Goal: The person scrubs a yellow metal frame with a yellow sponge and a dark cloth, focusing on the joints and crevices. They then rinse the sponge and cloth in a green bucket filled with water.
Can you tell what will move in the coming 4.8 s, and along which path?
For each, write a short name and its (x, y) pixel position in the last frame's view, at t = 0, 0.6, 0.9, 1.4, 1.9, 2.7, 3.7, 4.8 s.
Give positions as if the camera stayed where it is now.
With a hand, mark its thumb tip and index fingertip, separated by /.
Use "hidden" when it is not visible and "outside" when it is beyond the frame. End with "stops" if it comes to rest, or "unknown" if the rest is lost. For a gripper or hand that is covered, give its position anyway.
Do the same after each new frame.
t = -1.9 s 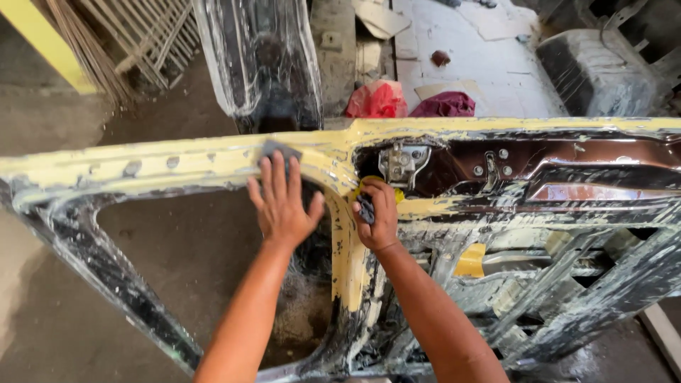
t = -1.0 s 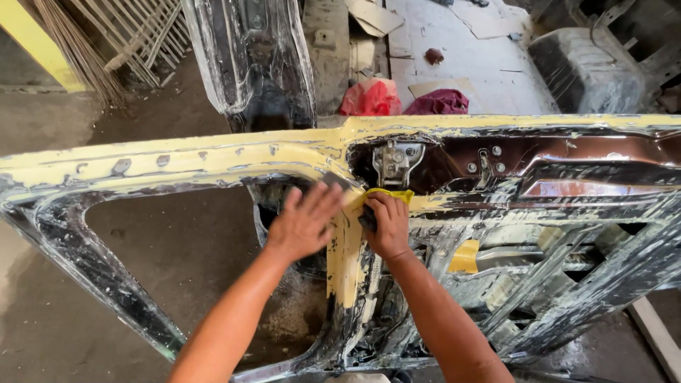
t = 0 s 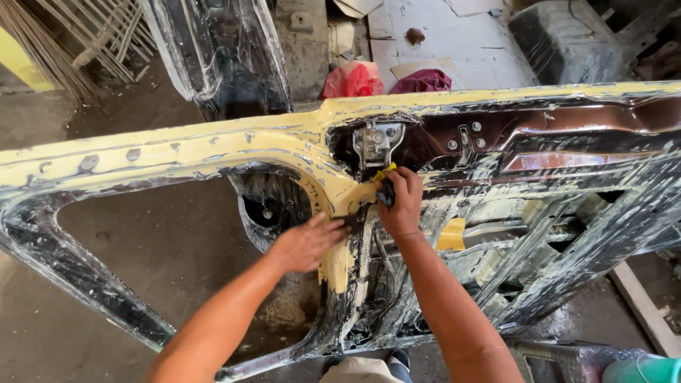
dark gray sandpaper piece: (345, 223) (344, 195) (343, 177) (346, 187) (340, 180) (338, 189) (335, 192) hidden
yellow sponge and dark cloth bundle: (385, 184) (389, 186) (388, 185) (389, 186) (390, 185) (389, 184) (385, 185) (300, 181)
left hand: (322, 251)/(347, 231) (338, 238)/(346, 198) (347, 228)/(350, 189) (345, 222)/(350, 185) (347, 221)/(341, 182) (344, 237)/(348, 199) (337, 241)/(346, 201) (344, 232)/(330, 208)
right hand: (380, 183)/(388, 171) (379, 184)/(391, 176) (384, 184)/(391, 176) (384, 183)/(391, 176) (384, 181)/(393, 176) (382, 178)/(390, 172) (378, 180)/(387, 173) (292, 176)/(298, 167)

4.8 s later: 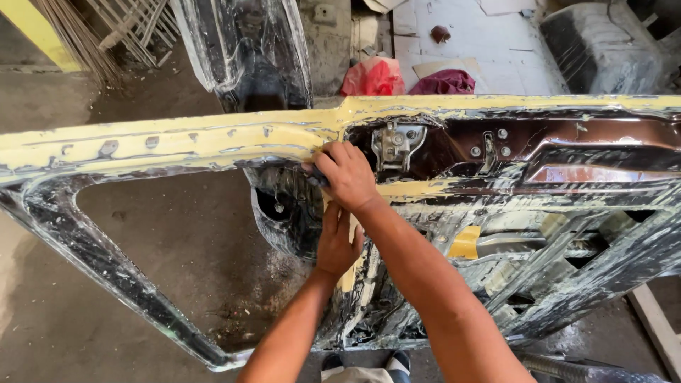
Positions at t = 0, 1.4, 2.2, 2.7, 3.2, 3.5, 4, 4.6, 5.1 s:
dark gray sandpaper piece: hidden (495, 253) outside outside outside (593, 380) hidden hidden (608, 363)
yellow sponge and dark cloth bundle: (318, 174) (520, 273) outside outside outside outside outside outside outside
left hand: (360, 227)/(347, 203) (493, 263)/(493, 249) outside outside outside (594, 382)/(590, 377) (592, 380)/(586, 381) (581, 381)/(575, 379) (614, 376)/(612, 376)
right hand: (310, 169)/(316, 160) (551, 254)/(534, 246) outside outside outside outside outside outside outside

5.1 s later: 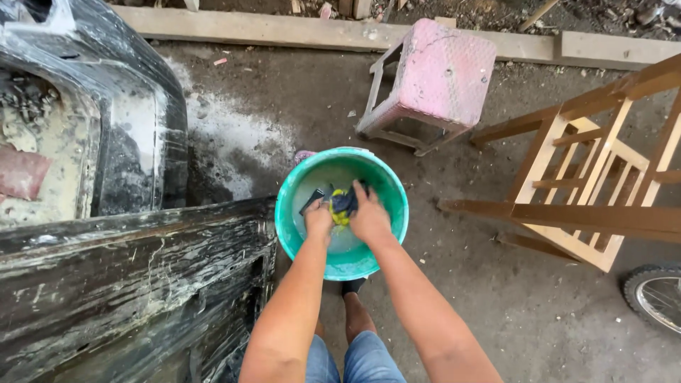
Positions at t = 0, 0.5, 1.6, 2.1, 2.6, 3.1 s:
dark gray sandpaper piece: (317, 199) (326, 199) (340, 198) (328, 198) (321, 200) (321, 198)
yellow sponge and dark cloth bundle: (343, 205) (343, 220) (349, 208) (347, 209) (344, 211) (342, 212)
right hand: (354, 209)/(358, 177) (345, 223)/(347, 212) (348, 203)/(354, 191) (348, 222)/(346, 216) (348, 241)/(345, 238) (350, 214)/(354, 200)

